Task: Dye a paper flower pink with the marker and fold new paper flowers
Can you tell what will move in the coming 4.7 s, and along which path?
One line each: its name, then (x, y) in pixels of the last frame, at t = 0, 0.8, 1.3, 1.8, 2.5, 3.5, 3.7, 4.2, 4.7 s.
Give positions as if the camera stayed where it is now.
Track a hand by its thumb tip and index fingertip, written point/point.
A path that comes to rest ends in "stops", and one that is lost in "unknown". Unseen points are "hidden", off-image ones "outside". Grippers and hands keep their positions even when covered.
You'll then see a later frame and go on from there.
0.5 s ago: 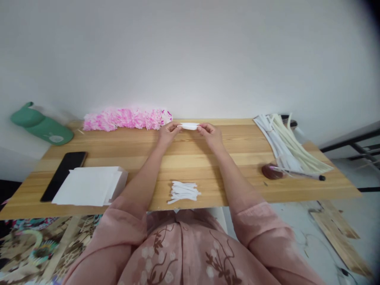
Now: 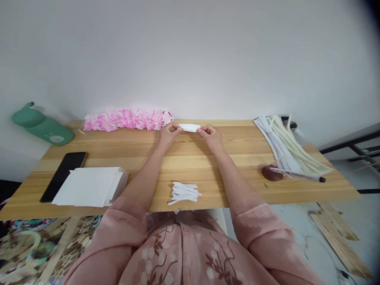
left hand: (183, 129)/(179, 129) (183, 129)/(179, 129) (184, 129)/(181, 126) (184, 128)/(181, 127) (185, 129)/(183, 123) (184, 127)/(183, 122) (184, 127)/(183, 123) (184, 127)/(183, 124) (183, 127)/(182, 126)

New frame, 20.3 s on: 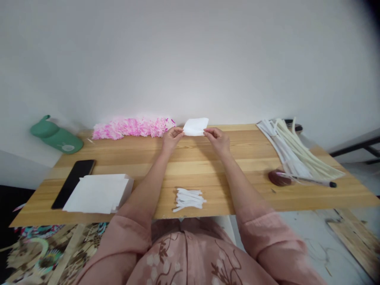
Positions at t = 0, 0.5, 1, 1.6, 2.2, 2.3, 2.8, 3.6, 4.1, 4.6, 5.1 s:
white tissue paper sheet: (195, 127) (195, 127) (195, 127) (194, 128) (194, 129) (194, 129) (193, 129) (195, 134) (197, 137) (193, 130) (191, 131)
right hand: (205, 132)/(204, 131) (205, 133)/(203, 131) (204, 133)/(203, 131) (204, 133)/(204, 132) (204, 133)/(203, 132) (204, 133)/(203, 132) (203, 134)/(203, 132) (207, 130)/(203, 131) (206, 131)/(203, 131) (203, 134)/(201, 132) (196, 140)/(198, 129)

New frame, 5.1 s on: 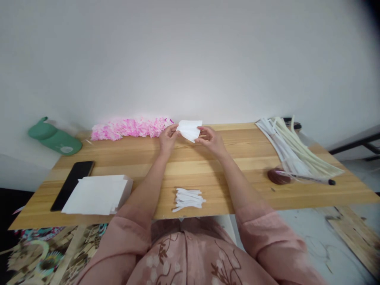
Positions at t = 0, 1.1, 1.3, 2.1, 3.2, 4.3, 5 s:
left hand: (180, 130)/(178, 125) (183, 132)/(180, 126) (183, 133)/(182, 127) (183, 135)/(185, 132) (183, 135)/(185, 131) (185, 134)/(185, 134) (185, 134)/(183, 134)
right hand: (195, 140)/(196, 129) (201, 135)/(201, 130) (202, 134)/(202, 131) stops

